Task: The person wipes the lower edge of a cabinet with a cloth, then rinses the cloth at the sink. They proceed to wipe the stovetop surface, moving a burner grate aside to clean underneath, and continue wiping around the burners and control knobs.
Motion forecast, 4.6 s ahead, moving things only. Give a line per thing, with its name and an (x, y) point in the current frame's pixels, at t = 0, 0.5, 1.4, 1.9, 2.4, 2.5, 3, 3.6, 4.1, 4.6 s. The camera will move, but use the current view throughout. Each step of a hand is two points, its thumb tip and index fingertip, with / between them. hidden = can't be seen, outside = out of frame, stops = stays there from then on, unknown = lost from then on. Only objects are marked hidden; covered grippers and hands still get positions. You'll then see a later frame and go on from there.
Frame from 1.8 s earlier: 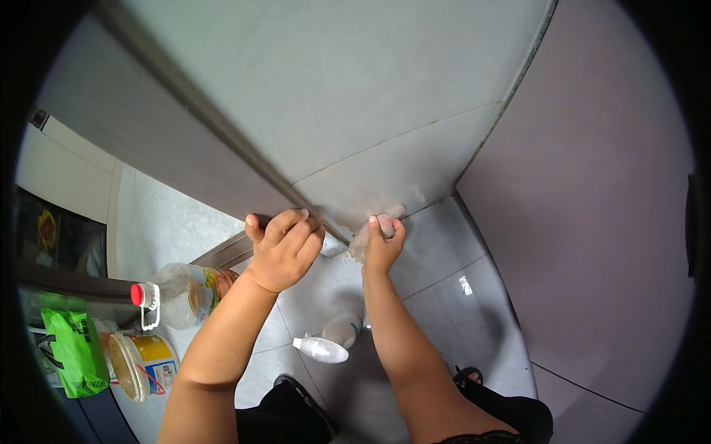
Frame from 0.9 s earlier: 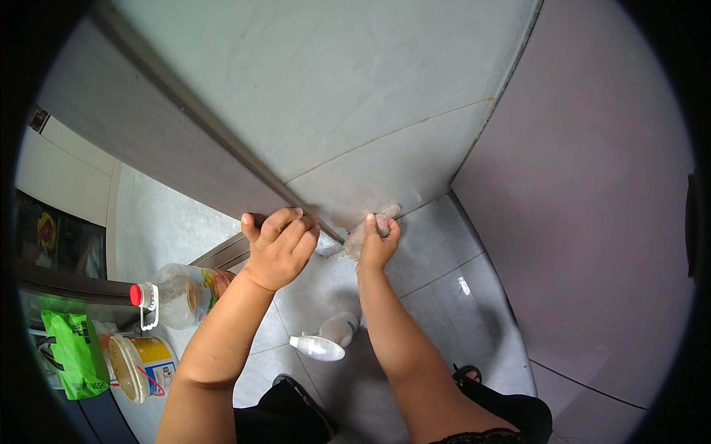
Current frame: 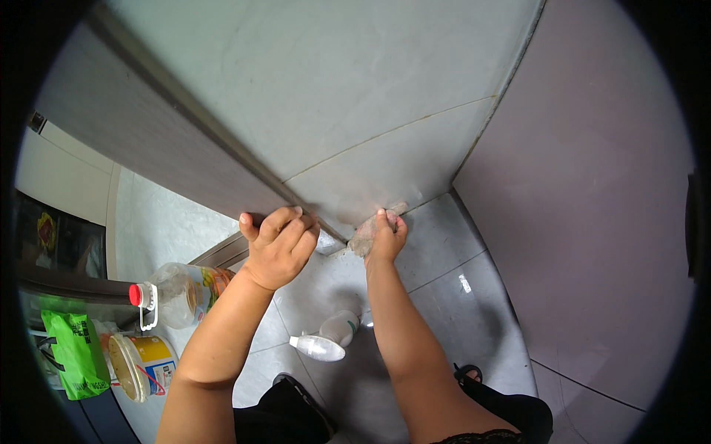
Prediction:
pinkish-grey cleaning cloth: (373, 228) (373, 228) (360, 230) (362, 237) (377, 226) (373, 229) (359, 206) (345, 218) (350, 248) (347, 236)
right hand: (381, 211)/(392, 214) (379, 211)/(392, 215) (368, 220)/(380, 219) (374, 223)/(376, 222) (392, 212)/(395, 209) (393, 217)/(393, 216) (349, 212)/(345, 207) (337, 223)/(343, 219) (351, 233)/(355, 234) (345, 233)/(351, 234)

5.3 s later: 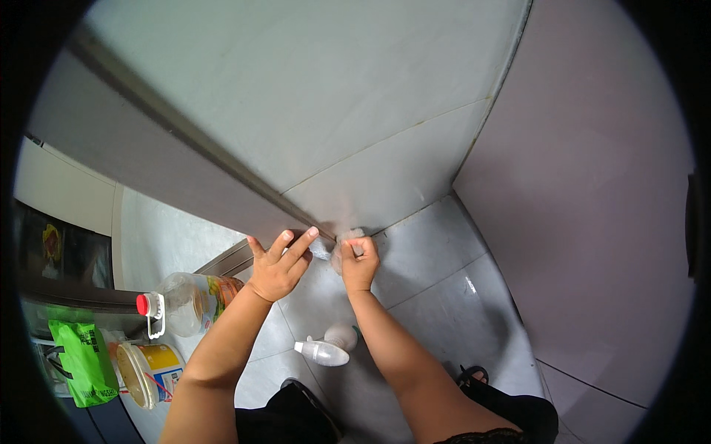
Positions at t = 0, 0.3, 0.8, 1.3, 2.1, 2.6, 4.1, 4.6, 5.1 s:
pinkish-grey cleaning cloth: (347, 246) (351, 267) (427, 201) (393, 222) (387, 218) (394, 193) outside (471, 75) (461, 89)
left hand: (303, 249)/(298, 258) (305, 249)/(298, 262) (301, 249)/(294, 261) (302, 248)/(294, 262) (301, 253)/(294, 260) (304, 255)/(295, 262) (323, 128)/(336, 81) (272, 66)/(285, 33) (265, 48)/(270, 38)
right hand: (345, 241)/(350, 244) (353, 249)/(357, 247) (446, 195)/(445, 190) (409, 212)/(405, 206) (384, 225)/(396, 213) (391, 191)/(413, 175) outside (440, 82)/(473, 51) (440, 81)/(473, 47)

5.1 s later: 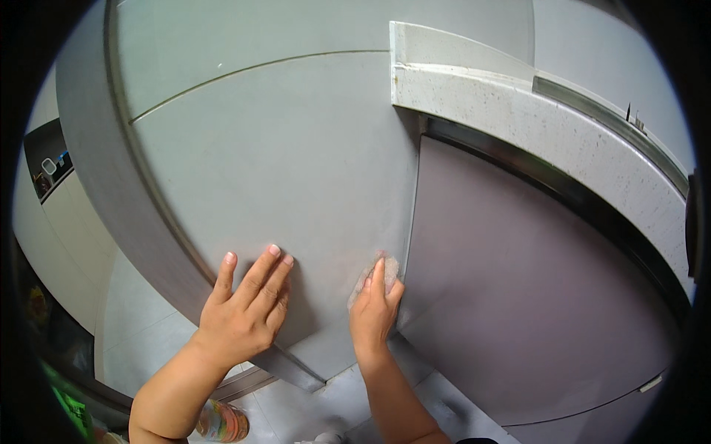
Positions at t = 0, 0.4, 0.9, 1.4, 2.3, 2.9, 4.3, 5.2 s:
pinkish-grey cleaning cloth: (377, 280) (397, 185) (380, 158) (396, 173) (366, 266) (347, 236) (352, 264) (336, 286)
left hand: (277, 291)/(279, 287) (275, 297)/(274, 299) (274, 299)/(272, 299) (277, 302)/(273, 299) (289, 300)/(285, 295) (284, 299)/(279, 298) (290, 301)/(283, 301) (268, 318)/(264, 315)
right hand: (365, 276)/(382, 251) (382, 195)/(404, 164) (366, 172)/(380, 134) (380, 194)/(384, 159) (354, 273)/(355, 246) (342, 252)/(332, 221) (344, 277)/(330, 255) (327, 288)/(318, 276)

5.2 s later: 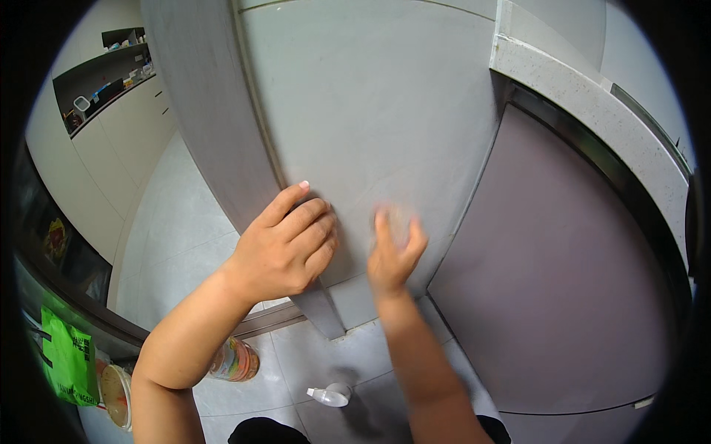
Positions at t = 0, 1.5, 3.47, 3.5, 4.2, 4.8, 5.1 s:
pinkish-grey cleaning cloth: (396, 224) (574, 247) (545, 194) (563, 207) (529, 140) (658, 304) (632, 254)
left hand: (328, 239)/(326, 235) (413, 289)/(418, 273) (380, 257)/(405, 234) (377, 257)/(403, 234) (381, 260)/(407, 236) (381, 255)/(410, 232) (362, 250)/(400, 230)
right hand: (385, 226)/(381, 209) (544, 269)/(547, 259) (542, 224)/(539, 189) (558, 233)/(559, 197) (543, 159)/(537, 130) (653, 312)/(673, 295) (627, 281)/(635, 261)

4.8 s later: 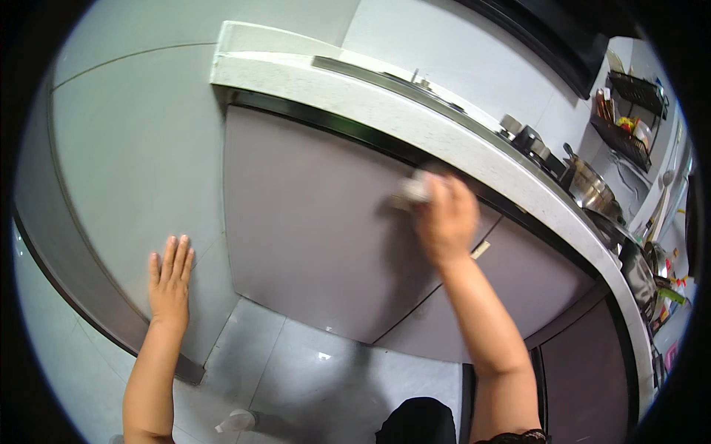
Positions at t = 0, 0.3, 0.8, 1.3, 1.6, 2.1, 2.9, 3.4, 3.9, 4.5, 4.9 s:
pinkish-grey cleaning cloth: (420, 190) (364, 169) (509, 248) (434, 290) (429, 225) (389, 220) (328, 166) (260, 246) (290, 302) (282, 305) (253, 284)
white spray bottle: (238, 422) (238, 422) (238, 422) (238, 422) (238, 422) (238, 422) (238, 422) (238, 422) (246, 417) (224, 371) (214, 332)
left hand: (177, 278)/(189, 246) (162, 281)/(180, 247) (389, 285)/(421, 242) (367, 277)/(395, 260) (320, 268)/(343, 252) (278, 305)/(289, 277) (250, 358)/(245, 329) (240, 381)/(233, 352) (262, 438)/(254, 416) (246, 369)/(248, 352) (237, 338)/(245, 325)
right hand: (422, 197)/(430, 176) (373, 189)/(368, 172) (505, 254)/(516, 240) (427, 306)/(422, 297) (417, 235)/(421, 218) (384, 237)/(379, 219) (312, 186)/(306, 166) (263, 266)/(253, 251) (291, 318)/(280, 309) (280, 322)/(273, 314) (252, 302)/(244, 290)

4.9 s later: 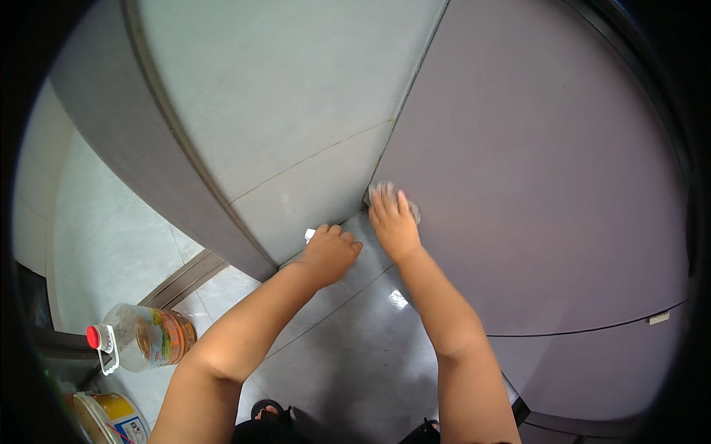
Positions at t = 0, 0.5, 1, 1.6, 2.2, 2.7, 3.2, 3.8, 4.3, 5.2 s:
pinkish-grey cleaning cloth: (390, 202) (524, 224) (461, 271) (424, 253) (360, 242) (430, 309) hidden hidden hidden hidden
white spray bottle: (314, 238) (328, 248) (328, 248) (328, 248) (328, 248) (328, 248) (328, 248) (328, 248) (328, 248) hidden
left hand: (338, 256)/(356, 245) (363, 294)/(389, 278) (338, 277)/(349, 248) (345, 281)/(353, 254) (333, 287)/(338, 273) (391, 271)/(382, 262) unknown
right hand: (378, 222)/(375, 205) (508, 241)/(511, 221) (456, 293)/(449, 276) (417, 270)/(410, 256) (360, 253)/(354, 238) (424, 306)/(414, 278) unknown

